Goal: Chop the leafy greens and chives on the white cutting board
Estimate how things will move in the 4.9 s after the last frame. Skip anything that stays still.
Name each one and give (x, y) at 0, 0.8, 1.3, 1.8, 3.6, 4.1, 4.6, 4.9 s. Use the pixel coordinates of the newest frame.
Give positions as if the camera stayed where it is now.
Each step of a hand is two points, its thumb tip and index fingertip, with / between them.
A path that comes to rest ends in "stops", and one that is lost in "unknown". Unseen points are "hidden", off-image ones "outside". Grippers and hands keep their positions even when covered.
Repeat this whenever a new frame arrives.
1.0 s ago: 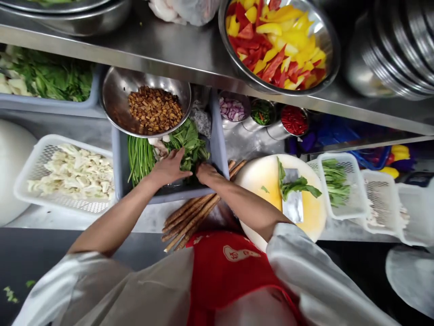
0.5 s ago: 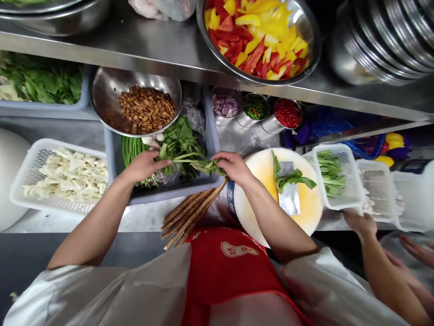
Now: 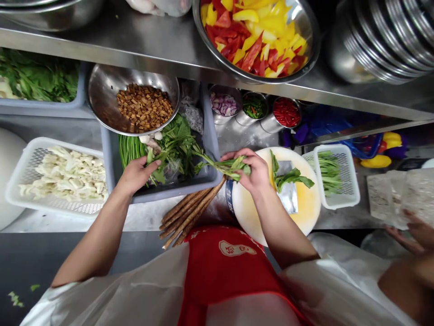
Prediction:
leafy green stems: (227, 166) (200, 182) outside (45, 79) hidden hidden hidden hidden
handful of green leaves: hidden hidden hidden (176, 136) (122, 176) (127, 185) (135, 191) (135, 191)
left hand: (160, 162)/(153, 170) (186, 158)/(193, 160) outside/(5, 55) unknown
right hand: (242, 161)/(238, 158) (197, 166)/(189, 160) (191, 183)/(184, 175) (178, 155)/(168, 153) unknown

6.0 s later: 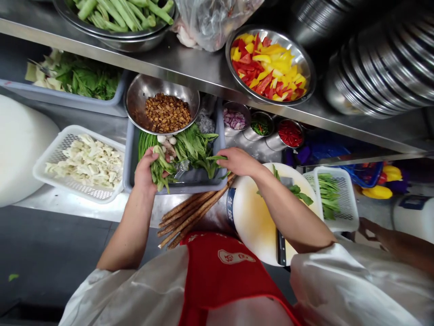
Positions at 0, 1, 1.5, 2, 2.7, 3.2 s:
handful of green leaves: (161, 169) (174, 164) (139, 125) (100, 84) stops
small leafy sprig: (209, 163) (207, 151) hidden hidden hidden hidden
right hand: (218, 161)/(217, 164) (161, 193)/(158, 170) (212, 137)/(207, 134) (193, 157)/(193, 155) (200, 143)/(206, 146) (186, 152)/(200, 139)

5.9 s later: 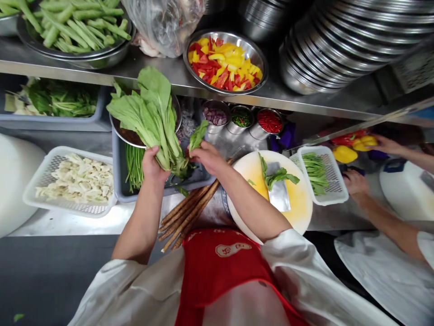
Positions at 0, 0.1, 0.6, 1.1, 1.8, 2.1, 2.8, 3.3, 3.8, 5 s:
large bunch of broad-leaf greens: (153, 120) (153, 123) (144, 118) (137, 129) (231, 159) (258, 133) (256, 162) (258, 162) (259, 160) (260, 165)
short green leaf pieces: hidden hidden hidden hidden hidden hidden hidden hidden (251, 171) (145, 178)
left hand: (159, 143)/(165, 134) (165, 145)/(164, 134) (169, 149)/(152, 131) (162, 151)/(147, 136) (246, 187)/(239, 177) (284, 173)/(272, 159) (263, 177)/(254, 172) (250, 176)/(248, 176) (250, 180)/(244, 180) (151, 194)/(146, 191)
right hand: (187, 153)/(188, 149) (182, 157)/(183, 153) (193, 158)/(193, 156) (197, 140)/(192, 144) (246, 192)/(242, 179) (274, 185)/(277, 163) (264, 182)/(262, 179) (263, 179)/(266, 178) (265, 177)/(274, 172) (204, 204)/(202, 208)

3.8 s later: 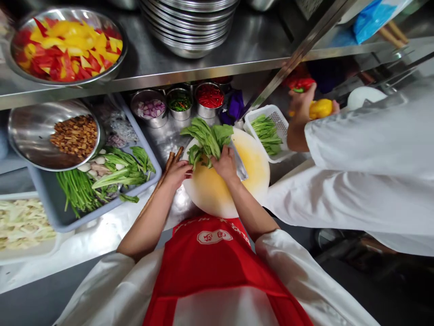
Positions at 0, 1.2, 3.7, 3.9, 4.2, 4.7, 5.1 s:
bunch of long-stemmed greens: hidden hidden hidden hidden hidden (120, 159) (106, 156)
short green leaf pieces: (195, 156) (54, 206) hidden hidden hidden hidden hidden
left hand: (195, 165)/(192, 166) (62, 220)/(63, 219) outside (119, 178)/(119, 179) (126, 184)/(132, 185) (132, 181)/(137, 182) (107, 169)/(110, 167)
right hand: (212, 156)/(222, 148) (155, 204)/(154, 208) (132, 162)/(134, 161) (127, 153)/(129, 150) (132, 149)/(130, 142) (136, 163)/(136, 158) (133, 159)/(134, 155)

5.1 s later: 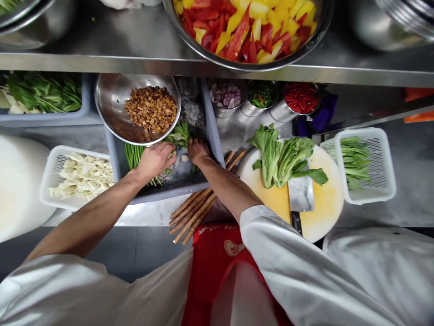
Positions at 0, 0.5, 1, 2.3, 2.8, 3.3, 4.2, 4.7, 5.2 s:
large bunch of broad-leaf greens: (280, 157) (280, 157) (280, 157) (280, 157) (280, 157) (280, 157) (280, 157) (280, 157) (268, 151)
bunch of long-stemmed greens: (175, 139) (104, 166) (70, 152) (224, 175) (297, 160) (359, 136) (288, 156) (291, 150) (287, 157)
broad green leaf with stalk: hidden (188, 144) (200, 135) (228, 175) hidden hidden hidden hidden hidden
left hand: (174, 154)/(175, 151) (18, 161)/(14, 157) (71, 189)/(34, 182) (223, 212)/(226, 209) (214, 188)/(215, 195) (208, 179)/(206, 178) (199, 173)/(196, 172) (195, 169)/(191, 170) (271, 169)/(268, 165)
right hand: (192, 146)/(191, 141) (189, 145)/(189, 143) (218, 162)/(220, 155) (231, 206)/(233, 195) (300, 216)/(293, 201) (311, 174)/(332, 162) (287, 175)/(294, 161) (279, 163)/(278, 160) (301, 166)/(298, 159)

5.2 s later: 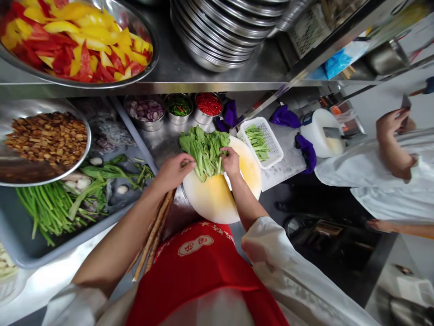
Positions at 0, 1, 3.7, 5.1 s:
left hand: (193, 164)/(192, 161) (217, 173)/(213, 173) (90, 197)/(91, 185) unknown

